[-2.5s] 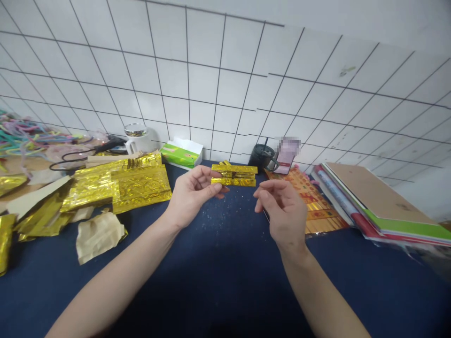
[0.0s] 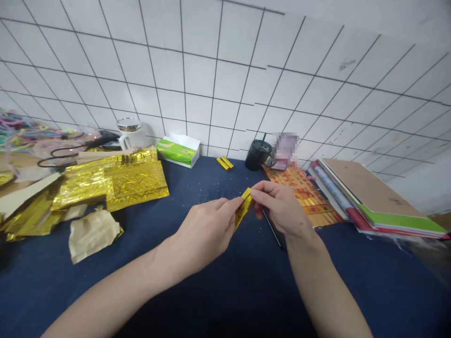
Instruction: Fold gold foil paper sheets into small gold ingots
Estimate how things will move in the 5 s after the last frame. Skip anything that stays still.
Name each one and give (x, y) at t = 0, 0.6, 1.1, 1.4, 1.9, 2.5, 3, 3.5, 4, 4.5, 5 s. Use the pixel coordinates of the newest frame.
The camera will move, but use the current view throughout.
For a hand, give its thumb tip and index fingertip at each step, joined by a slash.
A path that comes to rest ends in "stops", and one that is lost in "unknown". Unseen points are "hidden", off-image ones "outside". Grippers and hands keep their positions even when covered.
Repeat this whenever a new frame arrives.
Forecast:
folded gold foil strip: (242, 208) (247, 201) (248, 198) (247, 197) (244, 197) (243, 208) (241, 210) (240, 200) (244, 201) (244, 197) (245, 204)
left hand: (233, 214)/(244, 204) (232, 215)/(250, 201) (234, 220)/(253, 199) (243, 219)/(252, 202) (241, 210)/(244, 196) (236, 218)/(248, 207) (221, 223)/(249, 210) (222, 214)/(242, 201) (227, 216)/(246, 203) (233, 211)/(242, 199) (239, 216)/(243, 197)
right hand: (249, 190)/(249, 197) (256, 182)/(259, 186) (259, 180)/(260, 185) (260, 179)/(260, 186) (257, 187)/(257, 193) (255, 194)/(253, 201) (253, 196)/(252, 202) (250, 188)/(252, 194) (253, 187)/(258, 182) (258, 187)/(259, 181) (249, 208)/(246, 188)

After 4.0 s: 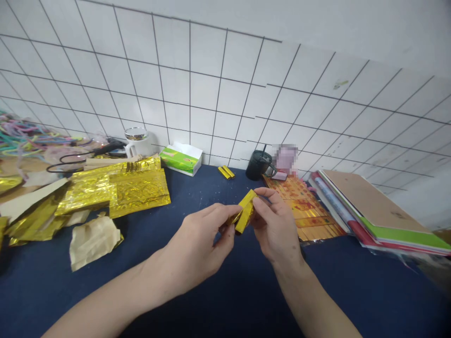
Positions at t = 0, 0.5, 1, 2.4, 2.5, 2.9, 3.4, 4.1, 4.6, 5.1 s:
folded gold foil strip: (244, 211) (244, 208) (245, 214) (239, 222) (239, 222) (240, 222) (240, 223) (241, 222) (236, 222) (237, 223)
left hand: (228, 226)/(246, 214) (233, 222)/(243, 210) (240, 227)/(243, 208) (233, 225)/(237, 223) (231, 225)/(237, 222) (226, 228)/(237, 228) (223, 229)/(237, 228) (229, 229)/(238, 228) (228, 228)/(242, 222) (227, 227)/(240, 224)
right hand: (253, 198)/(258, 193) (258, 198)/(259, 192) (249, 219)/(246, 199) (243, 225)/(239, 213) (244, 226)/(239, 220) (243, 229)/(240, 225) (242, 228)/(239, 225) (242, 231)/(240, 227) (237, 232)/(231, 224) (240, 229)/(232, 223)

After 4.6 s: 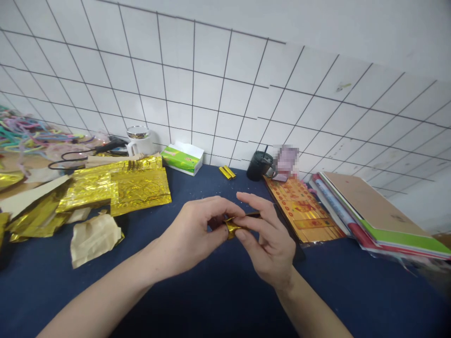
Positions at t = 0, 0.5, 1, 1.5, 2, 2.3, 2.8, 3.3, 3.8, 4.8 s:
folded gold foil strip: (238, 223) (240, 223) (241, 223) (244, 222) (243, 220) (243, 219) (238, 220) (242, 216) (249, 217) (251, 214)
left hand: (230, 228)/(244, 223) (229, 227)/(242, 225) (231, 225)/(243, 224) (231, 223)/(240, 225) (226, 222)/(239, 221) (226, 220)/(239, 222) (239, 230)/(242, 227) (238, 220)/(239, 212) (244, 227)/(242, 198) (235, 208)/(233, 213)
right hand: (239, 232)/(233, 224) (242, 229)/(235, 223) (240, 231)/(234, 226) (243, 231)/(238, 225) (243, 231)/(237, 223) (242, 228)/(235, 224) (238, 226)/(238, 209) (244, 224)/(240, 209) (250, 225)/(248, 212) (250, 226)/(250, 206)

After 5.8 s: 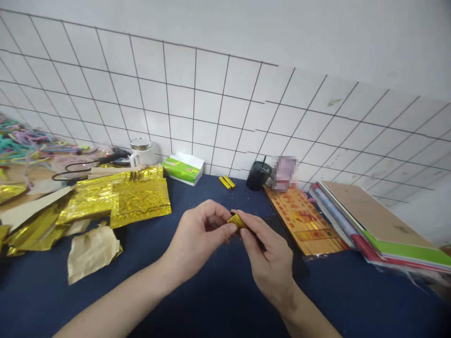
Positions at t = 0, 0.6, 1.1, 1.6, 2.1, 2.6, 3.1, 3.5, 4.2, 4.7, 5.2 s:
folded gold foil strip: (241, 225) (240, 228) (234, 224) (237, 231) (238, 232) (248, 230) (244, 242) (231, 277) (175, 260) (178, 259) (221, 207)
left hand: (237, 224)/(232, 224) (235, 225)/(231, 226) (232, 226)/(240, 217) (238, 227)/(237, 226) (238, 224)/(239, 227) (238, 224)/(232, 223) (236, 227)/(233, 233) (239, 235)/(234, 236) (222, 210)/(218, 213) (220, 207)/(218, 211) (231, 211)/(232, 201)
right hand: (244, 232)/(236, 213) (246, 233)/(238, 216) (238, 234)/(227, 216) (242, 236)/(231, 228) (245, 235)/(237, 227) (247, 235)/(245, 213) (247, 229)/(238, 222) (239, 235)/(240, 241) (195, 245)/(193, 239) (189, 241)/(189, 244) (233, 209)/(231, 205)

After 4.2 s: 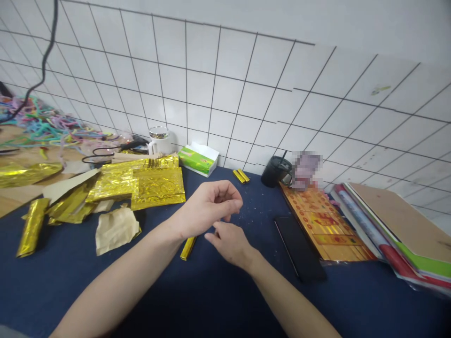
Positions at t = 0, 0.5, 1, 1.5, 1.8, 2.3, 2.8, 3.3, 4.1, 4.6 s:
folded gold foil strip: (188, 247) (192, 246) (240, 201) (242, 232) (254, 248) (261, 262) (264, 263) (262, 254) (246, 262) (248, 224)
left hand: (243, 204)/(239, 206) (240, 201)/(237, 204) (251, 205)/(251, 196) (262, 218)/(262, 215) (261, 215)/(251, 216) (265, 228)/(256, 230) (262, 231)/(252, 231) (255, 222)/(250, 221) (258, 225)/(250, 227) (258, 204)/(255, 207)
right hand: (208, 235)/(206, 229) (202, 230)/(203, 234) (252, 204)/(249, 200) (258, 222)/(262, 227) (263, 220)/(260, 214) (258, 225)/(262, 227) (255, 223)/(257, 219) (260, 218)/(256, 216) (255, 223)/(257, 230) (266, 206)/(269, 216)

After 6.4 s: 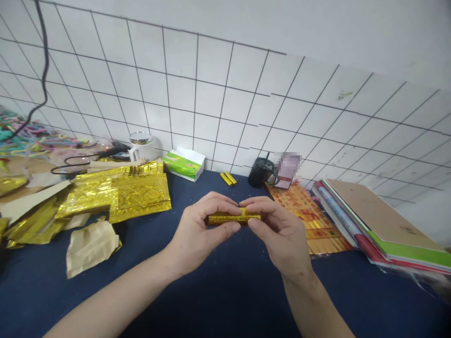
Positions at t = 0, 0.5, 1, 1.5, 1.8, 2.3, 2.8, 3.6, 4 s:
folded gold foil strip: (234, 217) (234, 210) (235, 213) (238, 212) (236, 212) (238, 213) (237, 210) (235, 202) (238, 208)
left hand: (240, 224)/(244, 216) (239, 220)/(237, 205) (238, 214)/(237, 216) (238, 218)/(239, 214) (238, 213)/(234, 214) (235, 213)/(236, 210) (233, 209)/(230, 205) (225, 197)/(224, 189) (234, 212)/(235, 203)
right hand: (250, 219)/(248, 213) (253, 214)/(249, 212) (249, 216)/(243, 215) (245, 218)/(242, 215) (245, 217)/(239, 215) (247, 216)/(240, 210) (251, 211)/(243, 206) (248, 216)/(250, 195) (250, 216)/(248, 201)

